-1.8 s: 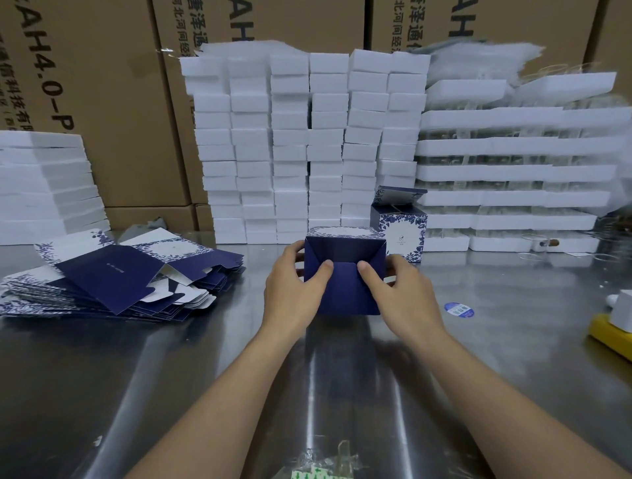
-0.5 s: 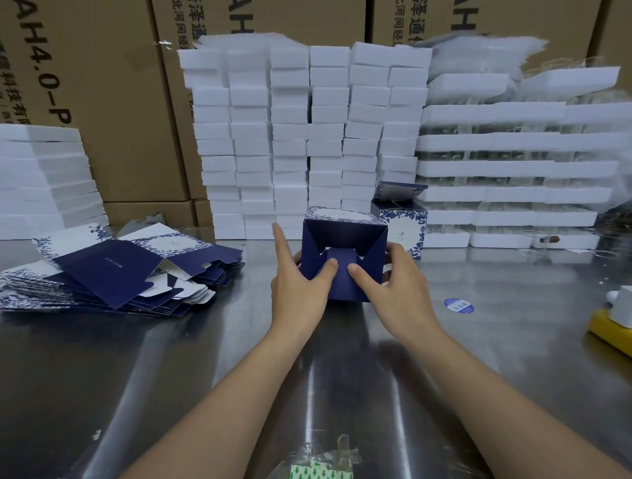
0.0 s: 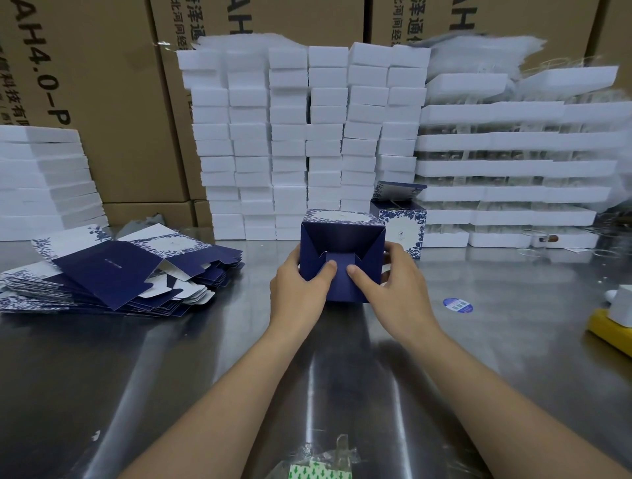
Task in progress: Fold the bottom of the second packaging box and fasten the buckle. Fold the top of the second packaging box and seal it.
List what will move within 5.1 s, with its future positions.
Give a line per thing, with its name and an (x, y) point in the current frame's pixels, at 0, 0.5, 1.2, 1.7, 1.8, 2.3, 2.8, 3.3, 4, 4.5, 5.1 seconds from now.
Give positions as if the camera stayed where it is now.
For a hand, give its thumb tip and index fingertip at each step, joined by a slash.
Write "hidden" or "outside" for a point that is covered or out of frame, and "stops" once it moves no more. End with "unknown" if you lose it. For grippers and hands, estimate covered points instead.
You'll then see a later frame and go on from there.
navy and white floral packaging box: (343, 257) (344, 253) (339, 248) (347, 248) (348, 249) (345, 246) (398, 250) (402, 244) (378, 245) (370, 239) (326, 236)
left hand: (329, 261)/(323, 250) (329, 244)/(333, 246) (312, 237)/(304, 226) (307, 235)/(324, 247) (285, 234)/(309, 258) (290, 233)/(314, 258) (334, 240)/(344, 277) (343, 243)/(336, 201) (350, 254)/(332, 222) (334, 245)/(325, 241) (302, 258)/(294, 271)
right hand: (352, 266)/(371, 246) (360, 249)/(373, 243) (348, 262)/(366, 243) (359, 239)/(375, 241) (387, 231)/(384, 253) (363, 241)/(352, 231) (360, 275)/(357, 275) (372, 228)/(366, 220) (367, 242)/(367, 221) (358, 242)/(354, 229) (305, 270)/(312, 311)

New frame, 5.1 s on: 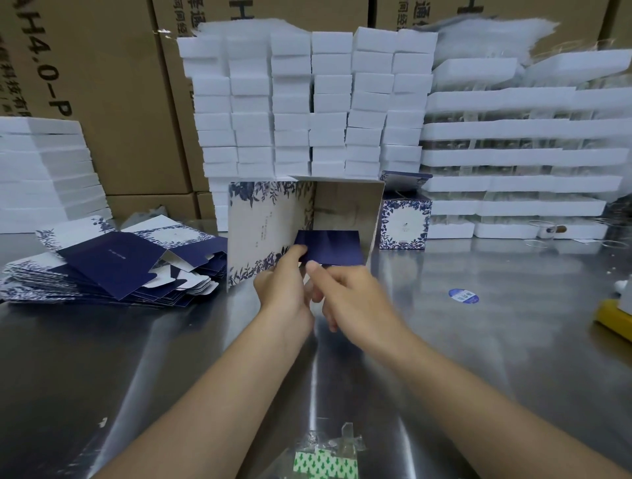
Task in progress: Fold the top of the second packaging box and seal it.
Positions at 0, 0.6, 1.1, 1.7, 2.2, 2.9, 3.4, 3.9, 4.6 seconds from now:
navy and white floral packaging box: (331, 225) (355, 206) (334, 196) (329, 199) (330, 196) (320, 227) (356, 244) (363, 234) (375, 202)
left hand: (306, 248)/(298, 261) (333, 247)/(339, 275) (328, 240)/(326, 272) (308, 248)/(315, 267) (324, 239)/(321, 270) (308, 262)/(307, 277) (325, 256)/(313, 281) (327, 224)/(305, 238) (339, 248)/(338, 267)
right hand: (310, 259)/(316, 301) (342, 251)/(342, 274) (349, 247)/(345, 271) (359, 246)/(356, 270) (351, 245)/(347, 267) (407, 204)/(388, 204) (366, 234)/(384, 211) (390, 247)/(398, 266) (354, 242)/(359, 267)

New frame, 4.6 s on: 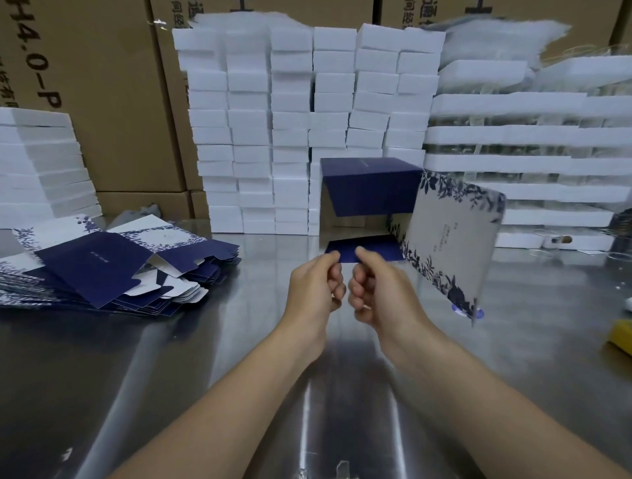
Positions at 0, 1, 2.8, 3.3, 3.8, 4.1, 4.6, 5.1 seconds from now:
navy and white floral packaging box: (377, 209) (360, 229) (347, 256) (349, 274) stops
left hand: (337, 258)/(336, 279) (333, 265)/(336, 292) (301, 230)/(306, 251) (316, 227)/(323, 244) (346, 249)/(347, 242) (350, 249)/(351, 246) (334, 249)/(335, 246) (317, 246)/(319, 241)
right hand: (354, 252)/(359, 280) (347, 275)/(352, 293) (369, 240)/(378, 217) (386, 232)/(384, 236) (364, 248)/(357, 242) (361, 253)/(355, 248) (366, 253)/(363, 251) (374, 252)/(371, 246)

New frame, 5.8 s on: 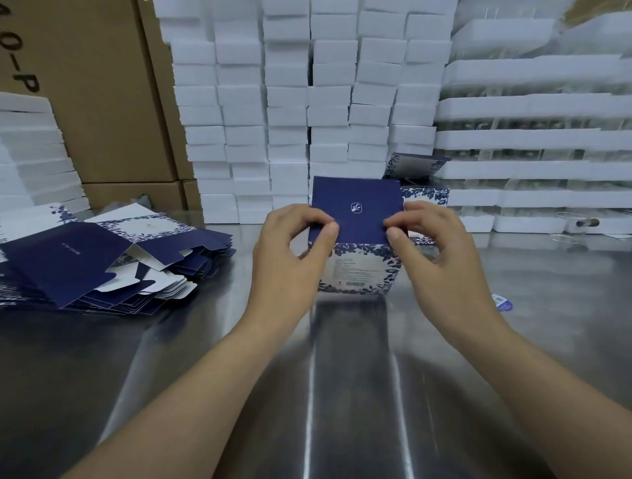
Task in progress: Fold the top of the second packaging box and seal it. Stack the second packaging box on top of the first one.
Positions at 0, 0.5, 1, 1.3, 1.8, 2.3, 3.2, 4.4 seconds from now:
navy and white floral packaging box: (355, 240) (357, 254) (352, 251) (352, 246) (353, 252) (351, 259) (375, 256) (419, 154)
left hand: (329, 226)/(332, 221) (339, 253)/(337, 220) (348, 245)/(353, 245) (343, 244)/(342, 239) (328, 243)/(323, 214) (315, 233)/(309, 205) (357, 227)/(362, 223) (353, 251)/(355, 239)
right hand: (392, 232)/(388, 221) (378, 263)/(383, 219) (373, 252)/(370, 248) (381, 248)/(377, 243) (387, 243)/(390, 221) (400, 249)/(389, 220) (351, 261)/(393, 209) (381, 159)/(441, 116)

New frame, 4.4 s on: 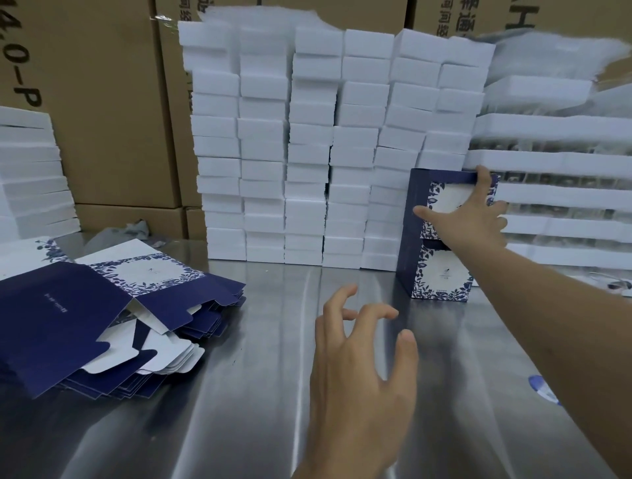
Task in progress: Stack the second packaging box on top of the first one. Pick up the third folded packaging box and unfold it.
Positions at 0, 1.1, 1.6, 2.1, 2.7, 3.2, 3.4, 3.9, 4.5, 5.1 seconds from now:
navy and white floral box blank: (94, 301) (94, 301) (79, 299) (250, 232) (348, 308) (381, 286) (383, 300) (384, 295) (414, 285) (402, 313)
left hand: (417, 344)/(409, 320) (393, 352)/(398, 348) unknown
right hand: (414, 209)/(481, 170) (302, 200)/(306, 191) (132, 305)/(179, 256) (333, 231)/(345, 226) (400, 351)/(426, 283) (504, 305)/(415, 324) (440, 312)/(410, 305) (446, 312)/(441, 308) (494, 286)/(453, 290) (454, 352)/(424, 282)

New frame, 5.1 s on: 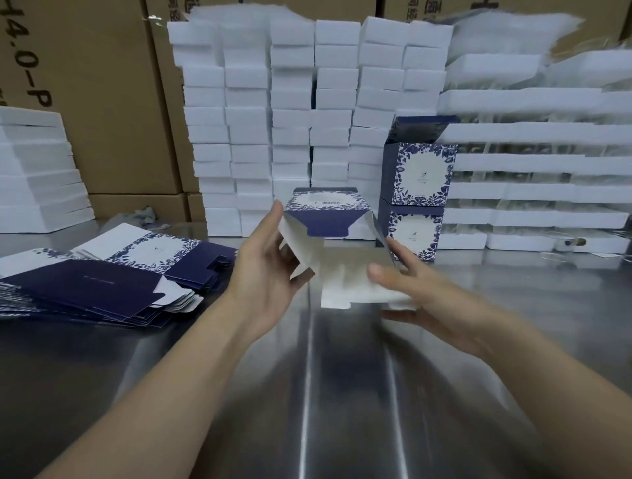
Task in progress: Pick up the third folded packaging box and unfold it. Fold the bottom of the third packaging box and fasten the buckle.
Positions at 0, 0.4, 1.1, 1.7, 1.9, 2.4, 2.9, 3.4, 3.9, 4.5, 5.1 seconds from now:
navy and white floral box blank: (341, 247) (351, 257) (385, 249) (375, 239) (351, 236) (353, 237) (352, 230) (374, 217) (369, 220) (364, 224) (354, 225)
left hand: (287, 205)/(315, 226) (285, 220)/(300, 228) (303, 271)/(337, 231) (352, 276)/(329, 211) (326, 244)/(298, 201) (320, 248)/(304, 205) (336, 252)/(275, 226) (335, 269)/(341, 288) (347, 272)/(347, 295) (349, 275)/(347, 298) (331, 279)/(337, 295)
right hand: (370, 267)/(372, 232) (410, 231)/(396, 247) (452, 219)/(454, 208) (453, 221)/(449, 196) (419, 211)/(423, 191) (371, 251)/(368, 303) (394, 260)/(394, 279) (357, 263)/(361, 290) (349, 273)/(355, 295) (365, 276)/(370, 292) (374, 276)/(376, 289)

